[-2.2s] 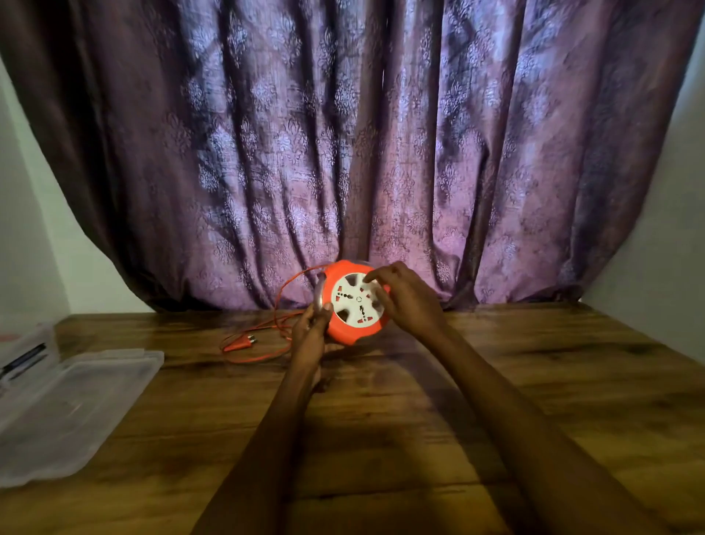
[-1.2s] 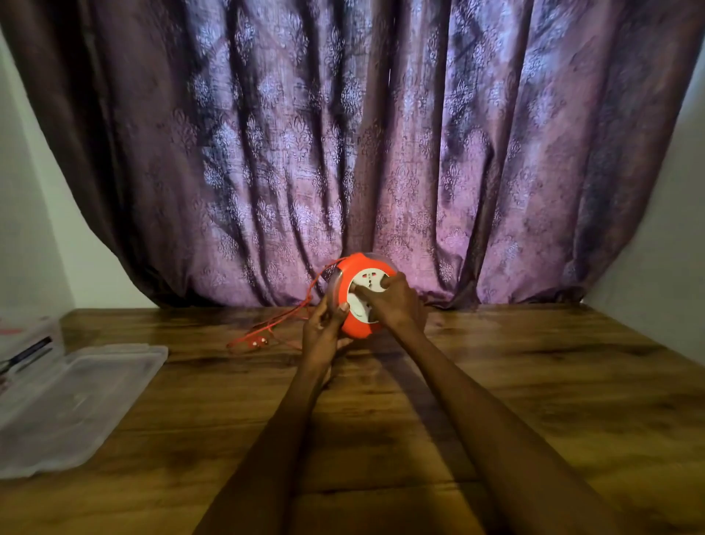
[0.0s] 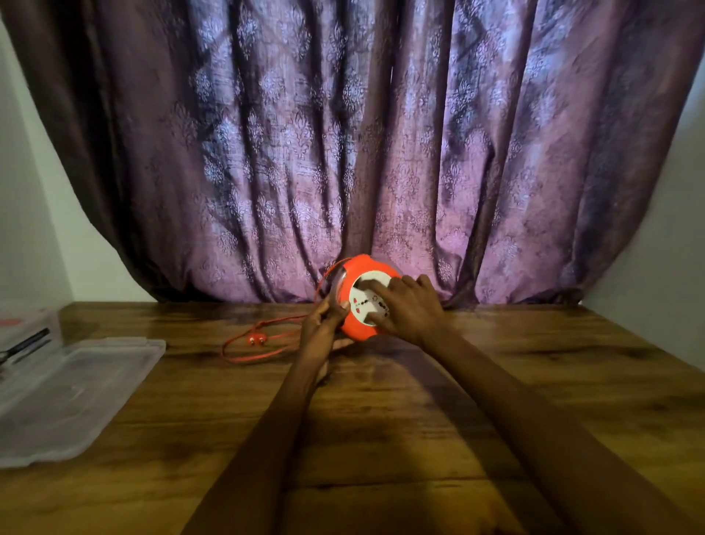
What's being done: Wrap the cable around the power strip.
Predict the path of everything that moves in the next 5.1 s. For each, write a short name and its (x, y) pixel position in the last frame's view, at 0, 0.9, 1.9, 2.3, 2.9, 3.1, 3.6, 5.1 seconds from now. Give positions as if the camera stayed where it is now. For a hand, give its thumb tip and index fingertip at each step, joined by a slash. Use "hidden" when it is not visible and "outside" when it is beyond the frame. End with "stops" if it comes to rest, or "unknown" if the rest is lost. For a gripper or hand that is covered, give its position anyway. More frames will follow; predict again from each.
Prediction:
orange and white round power strip reel with cable: (366, 297) (351, 302) (366, 294) (363, 294) (362, 306) (362, 297) (374, 301) (382, 313)
left hand: (347, 305)/(344, 295) (327, 302)/(330, 298) (351, 303)/(344, 289) (343, 303)/(339, 292) (340, 308)/(344, 306) (343, 305)/(344, 298) (353, 310)/(345, 294) (331, 300)/(342, 303)
right hand: (369, 318)/(362, 283) (375, 319)/(357, 296) (358, 285)/(378, 289) (374, 284)/(382, 306) (381, 313)/(356, 312) (365, 314)/(359, 279) (377, 283)/(376, 304) (406, 314)/(378, 317)

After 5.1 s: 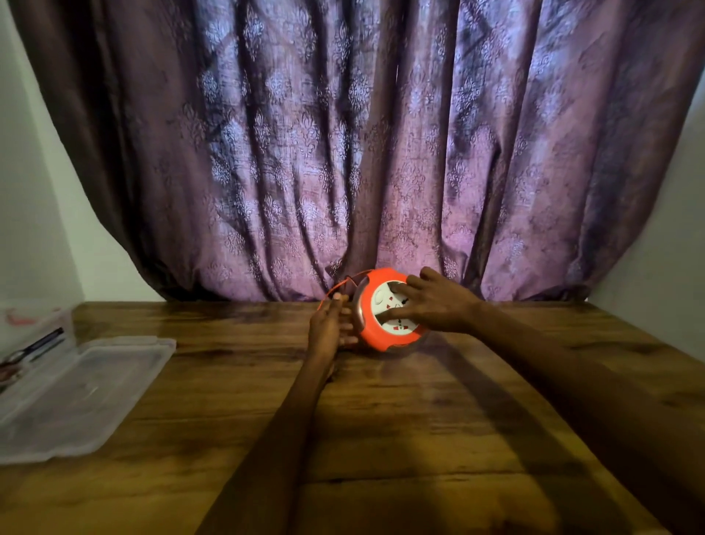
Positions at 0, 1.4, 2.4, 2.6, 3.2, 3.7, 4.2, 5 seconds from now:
orange and white round power strip reel with cable: (389, 310) (404, 310) (378, 296) (376, 292) (372, 290) (362, 304) (370, 307) (370, 292)
left hand: (339, 298)/(349, 301) (259, 318)/(262, 321) (354, 306)/(351, 297) (358, 309)/(353, 302) (349, 307)/(344, 299) (333, 311)/(335, 303) (346, 314)/(345, 308) (349, 310)/(341, 301)
right hand: (413, 310)/(385, 314) (438, 330)/(405, 316) (403, 310)/(375, 302) (387, 315)/(372, 285) (379, 282)/(383, 304) (393, 309)/(372, 316) (384, 316)/(359, 312) (367, 276)/(371, 295)

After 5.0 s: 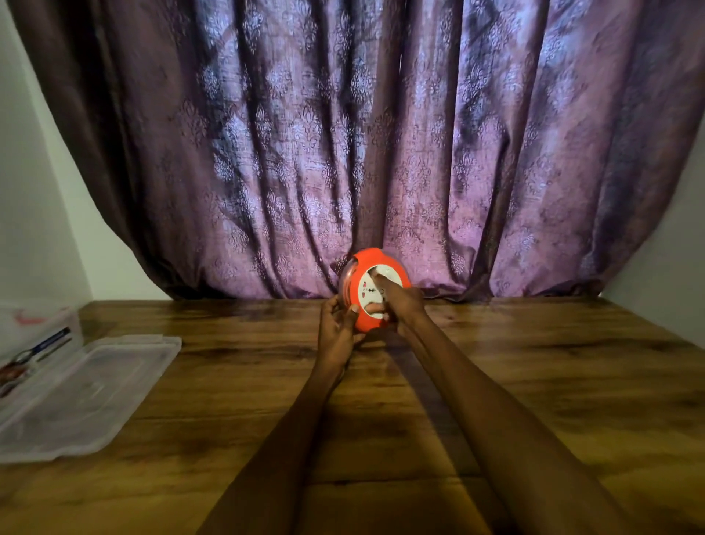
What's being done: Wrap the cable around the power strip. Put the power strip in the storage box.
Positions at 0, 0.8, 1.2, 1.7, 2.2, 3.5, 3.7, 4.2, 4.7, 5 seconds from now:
orange and white round power strip reel with cable: (374, 289) (371, 297) (375, 290) (370, 294) (353, 303) (223, 362) (224, 362) (286, 307) (373, 262) (368, 305)
clear plastic storage box with label and red latches: (36, 342) (36, 342) (36, 342) (36, 342) (36, 342) outside outside (157, 283) (359, 329) (357, 333)
left hand: (354, 308)/(346, 299) (346, 306)/(347, 303) (355, 305)/(353, 301) (350, 308)/(347, 302) (325, 308)/(328, 307) outside outside (105, 306)/(98, 308) (305, 327)/(302, 321) (306, 339)/(304, 332)
right hand: (372, 273)/(375, 292) (393, 304)/(366, 306) (381, 308)/(365, 279) (381, 304)/(375, 279) (385, 297)/(378, 302) (256, 351)/(260, 357) (258, 350)/(263, 354) (319, 312)/(319, 316) (408, 259)/(411, 253) (385, 287)/(384, 276)

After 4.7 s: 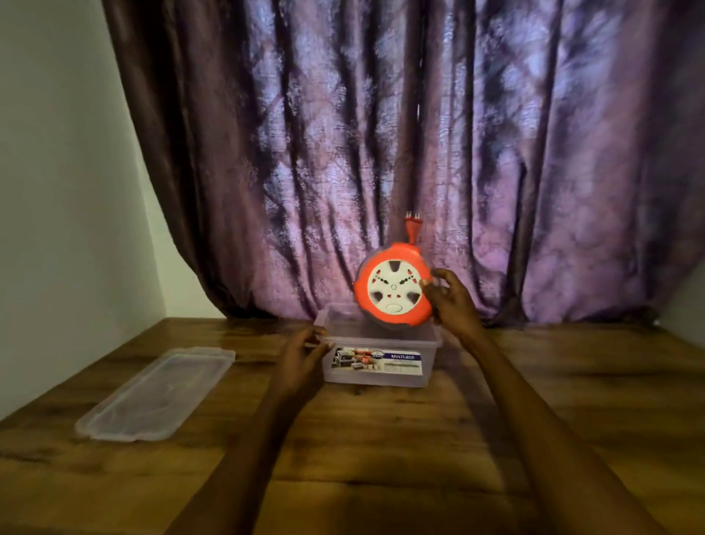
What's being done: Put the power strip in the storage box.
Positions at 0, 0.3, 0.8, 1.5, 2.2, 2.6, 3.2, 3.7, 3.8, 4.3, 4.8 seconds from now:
orange and white round power strip reel with cable: (393, 286) (390, 325) (378, 337) stops
clear plastic box lid: (161, 393) (161, 393) (161, 393) (161, 393) (194, 359) (340, 304) (394, 293) (380, 312) (378, 317) (377, 325) (376, 326)
left hand: (329, 342)/(327, 338) (330, 354)/(329, 347) (330, 357)/(325, 340) (310, 357)/(305, 333) (229, 372)/(215, 360) (323, 337)/(331, 319) (332, 312)/(319, 280) (312, 301)/(327, 312) (308, 307)/(326, 312) (323, 322)/(328, 324) (322, 319)/(330, 317)
right hand: (424, 283)/(428, 277) (402, 308)/(404, 298) (388, 316)/(391, 313) (390, 309)/(391, 312) (371, 327)/(367, 324) (412, 322)/(404, 286) (450, 302)/(461, 287) (454, 309)/(448, 300) (448, 316)/(441, 309) (438, 321)/(430, 325) (431, 326)/(430, 332)

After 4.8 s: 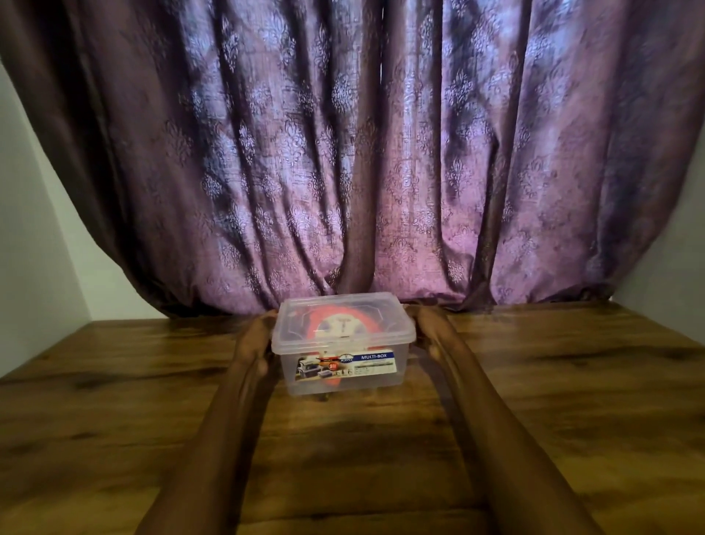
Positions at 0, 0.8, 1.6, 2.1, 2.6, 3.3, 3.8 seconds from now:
orange and white round power strip reel with cable: (340, 334) (340, 334) (340, 334) (340, 334) (227, 340) outside outside
clear plastic storage box with label and red latches: (344, 353) (343, 357) (341, 352) (336, 354) (221, 359) outside outside
clear plastic box lid: (343, 321) (343, 323) (341, 318) (337, 319) (222, 327) outside outside
left hand: (281, 317)/(289, 314) (249, 324)/(261, 326) (289, 327)/(284, 302) (296, 334)/(297, 324) (222, 365)/(203, 353) outside outside
right hand: (402, 317)/(401, 325) (430, 302)/(406, 315) (391, 324)/(383, 296) (375, 326)/(387, 311) (281, 330)/(287, 308) (53, 365)/(69, 332) (27, 366)/(45, 330)

